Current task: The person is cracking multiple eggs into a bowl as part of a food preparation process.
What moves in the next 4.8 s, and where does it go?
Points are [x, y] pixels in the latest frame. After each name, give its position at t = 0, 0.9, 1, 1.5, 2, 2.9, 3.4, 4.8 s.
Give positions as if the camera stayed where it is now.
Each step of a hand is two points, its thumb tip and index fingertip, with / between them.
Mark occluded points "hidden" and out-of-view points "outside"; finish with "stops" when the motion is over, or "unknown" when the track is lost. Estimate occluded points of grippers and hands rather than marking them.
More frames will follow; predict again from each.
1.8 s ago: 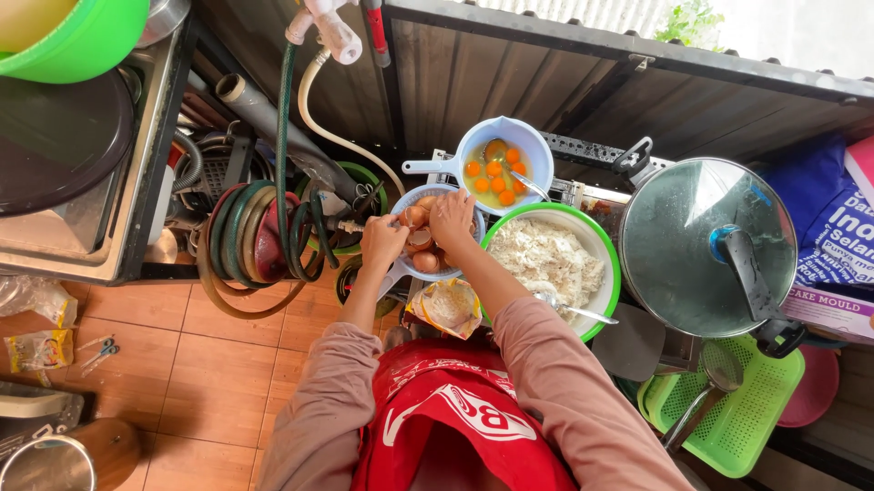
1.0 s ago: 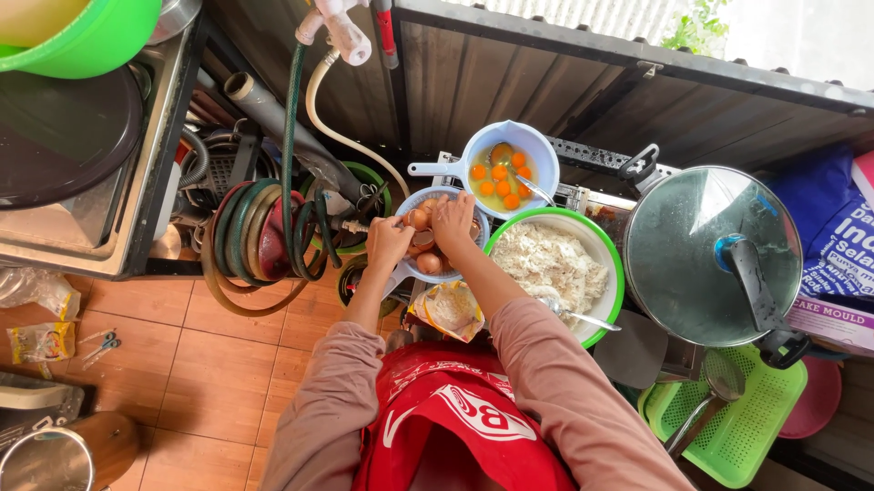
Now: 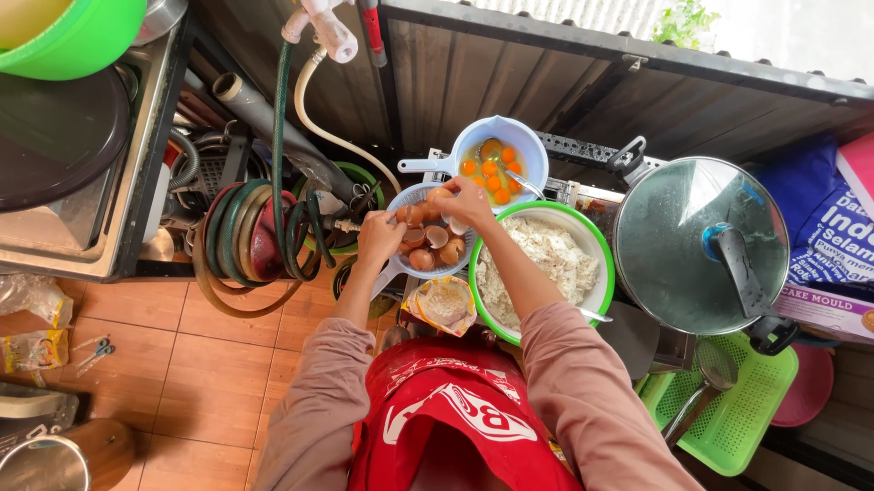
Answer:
brown egg: [438, 196] [492, 159] [492, 163] [501, 160] [504, 166] [497, 170] [492, 174] [489, 178]
left hand: [404, 225]/[396, 213] [463, 159]/[466, 169] [469, 159]/[477, 169] [474, 155]/[486, 166] [500, 167]/[489, 149] [499, 180]/[486, 170] [491, 183]/[480, 174] [484, 186]/[475, 180]
right hand: [432, 202]/[439, 191] [483, 169]/[496, 136] [483, 171]/[493, 144] [488, 168]/[503, 139] [511, 154]/[513, 159] [494, 178]/[499, 156] [493, 183]/[493, 161] [494, 186]/[491, 162]

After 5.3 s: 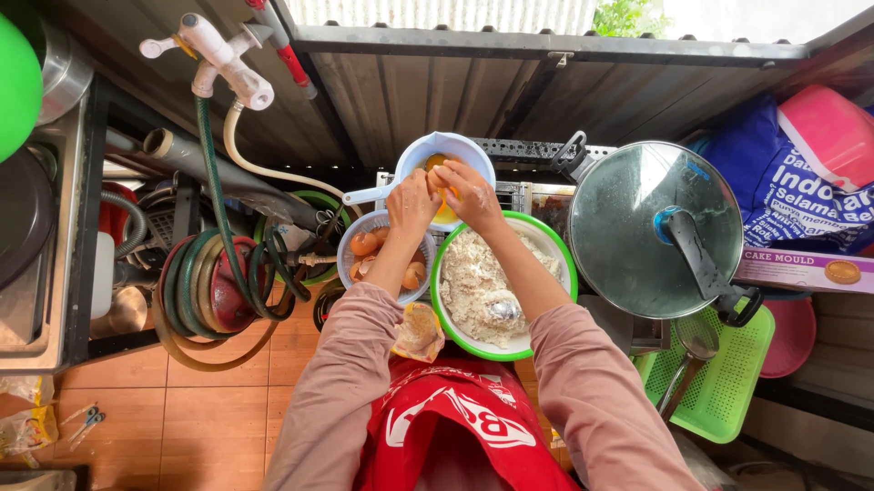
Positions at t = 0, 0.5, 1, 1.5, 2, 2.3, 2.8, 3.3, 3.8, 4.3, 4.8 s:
brown egg: [437, 179] [436, 185] [387, 233] [382, 233] [382, 233] [382, 233] [382, 233] [382, 233] [382, 233] hidden hidden
brown egg: hidden hidden hidden hidden hidden hidden hidden hidden [412, 250] [419, 215] [442, 181]
brown egg: hidden hidden hidden hidden hidden hidden hidden hidden hidden [387, 225] [423, 197]
left hand: [430, 194]/[424, 186] [436, 198]/[427, 184] [390, 246]/[377, 234] [368, 265]/[356, 263] [368, 263]/[359, 259] [365, 265]/[358, 261] [363, 263]/[358, 262] [362, 263]/[357, 261] [361, 258]/[358, 262] [382, 204]/[395, 207] [413, 178]/[431, 183]
right hand: [447, 189]/[435, 168] [446, 195]/[440, 170] [395, 237]/[387, 214] [406, 289]/[411, 258] [383, 249]/[398, 247] [413, 255]/[412, 252] [412, 256]/[405, 251] [413, 273]/[407, 249] [411, 269]/[411, 252] [418, 225]/[418, 200] [440, 194]/[448, 160]

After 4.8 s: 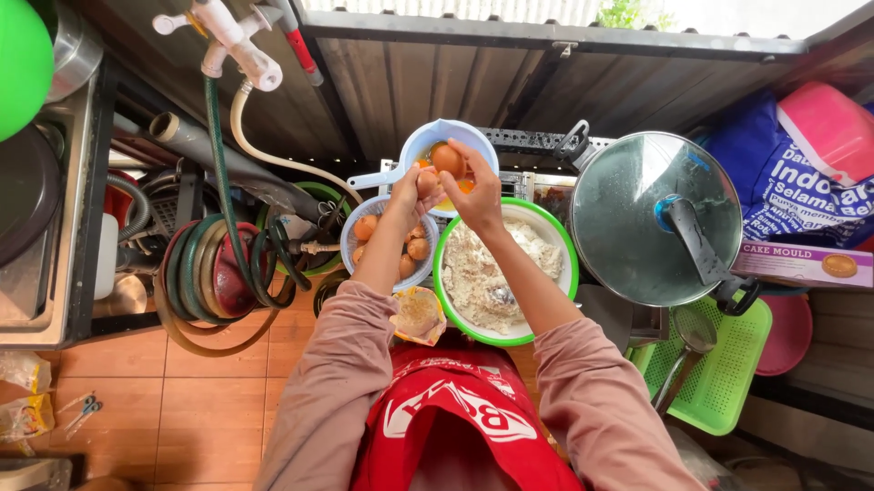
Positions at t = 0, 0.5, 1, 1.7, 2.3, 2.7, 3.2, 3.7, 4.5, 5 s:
brown egg: [447, 160] [444, 163] [446, 176] [441, 175] [439, 175] [438, 176] [434, 161] [429, 168] [383, 233] hidden
left hand: [416, 161]/[434, 168] [429, 165]/[431, 171] [445, 184]/[437, 164] [442, 183]/[431, 171] [436, 185]/[426, 174] [433, 187]/[425, 174] [431, 173]/[425, 156] [432, 181]/[423, 163] [367, 241]/[356, 237] [361, 252]/[353, 247]
right hand: [444, 172]/[452, 138] [439, 167]/[448, 141] [447, 169]/[451, 164] [442, 185]/[442, 161] [441, 184]/[438, 160] [446, 186]/[438, 163] [454, 170]/[439, 149] [448, 175]/[438, 154] [389, 244]/[396, 234] [388, 260]/[396, 242]

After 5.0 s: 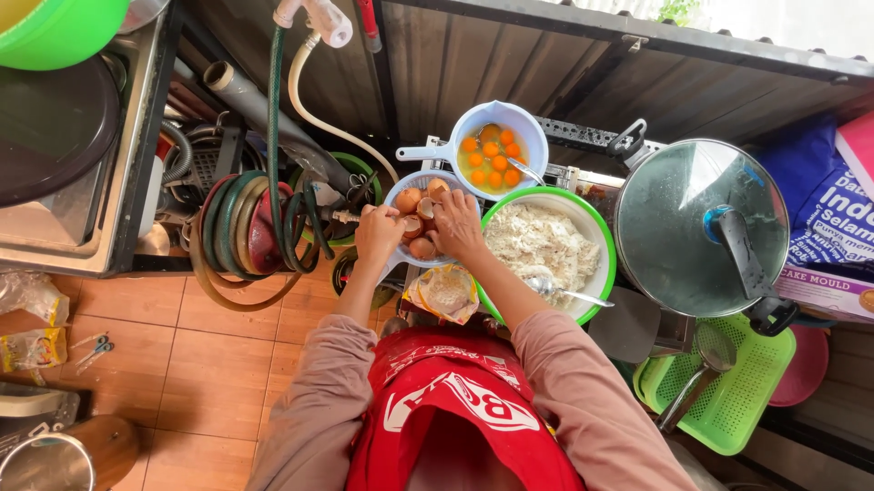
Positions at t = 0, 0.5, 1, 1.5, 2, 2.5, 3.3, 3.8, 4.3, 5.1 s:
brown egg: hidden hidden [446, 204] [445, 188] [505, 136] [521, 128] [509, 150] [499, 152] stops
brown egg: hidden hidden hidden [407, 201] [462, 170] [476, 160] hidden hidden hidden hidden
left hand: [404, 223]/[396, 217] [403, 223]/[395, 216] [404, 223]/[395, 215] [420, 195]/[411, 202] [456, 147]/[472, 153] [471, 136]/[485, 145] [504, 159]/[494, 142] [496, 165]/[485, 150] [490, 162]/[478, 153] [488, 164]/[477, 155]
right hand: [429, 235]/[440, 217] [430, 234]/[436, 215] [428, 233]/[432, 213] [441, 197]/[447, 186] [495, 155]/[505, 109] [502, 152]/[519, 119] [513, 144]/[512, 143] [493, 164]/[498, 143] [492, 165]/[492, 142] [491, 168]/[491, 144]

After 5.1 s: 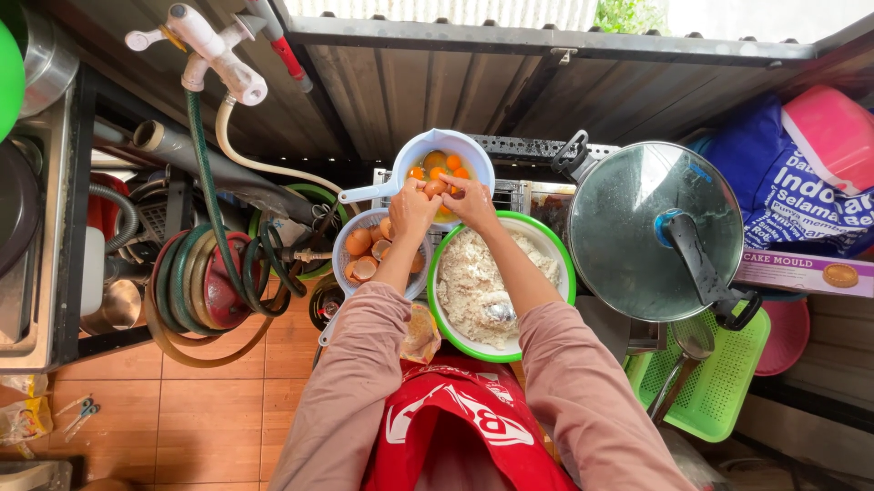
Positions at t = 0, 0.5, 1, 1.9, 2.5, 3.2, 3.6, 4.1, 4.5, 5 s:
brown egg: [436, 188] [436, 189] [433, 178] [389, 252] [374, 263] [374, 263] [374, 263] [374, 263] hidden hidden
brown egg: hidden hidden hidden hidden hidden hidden hidden hidden [402, 255] [437, 186]
left hand: [437, 197]/[425, 187] [434, 199]/[426, 188] [431, 192]/[425, 176] [395, 259]/[383, 249] [357, 268]/[351, 262] [355, 266]/[349, 260] [357, 267]/[350, 261] [357, 266]/[350, 261] [355, 257]/[350, 261] [402, 189]/[420, 192]
right hand: [442, 198]/[439, 174] [445, 197]/[439, 172] [448, 184]/[436, 164] [406, 252]/[397, 232] [400, 286]/[408, 274] [394, 268]/[396, 267] [395, 271]/[395, 267] [394, 281]/[396, 272] [388, 286]/[389, 262] [436, 200]/[442, 167]

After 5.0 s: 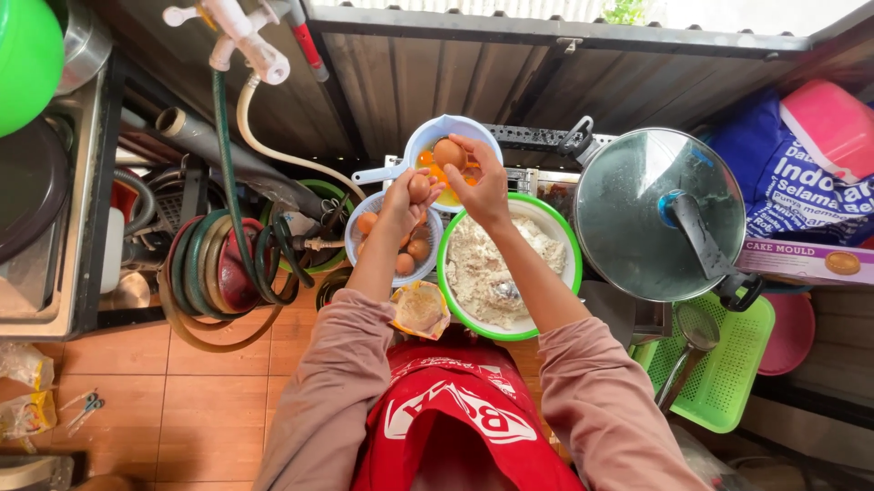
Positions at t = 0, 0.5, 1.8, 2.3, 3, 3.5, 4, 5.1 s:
brown egg: [448, 153] [450, 156] [452, 171] [449, 172] [446, 175] [440, 160] [438, 179] hidden
brown egg: [419, 187] [435, 176] hidden hidden hidden hidden hidden hidden
left hand: [413, 166]/[429, 171] [433, 149]/[441, 164] [458, 177]/[444, 167] [453, 179]/[440, 170] [445, 185]/[435, 172] [438, 174]/[433, 151] [443, 195]/[430, 174] [362, 257]/[349, 246]
right hand: [447, 167]/[454, 134] [444, 166]/[457, 135] [453, 178]/[456, 154] [451, 182]/[451, 158] [457, 187]/[449, 162] [464, 170]/[447, 150] [438, 198]/[433, 165] [381, 269]/[397, 254]

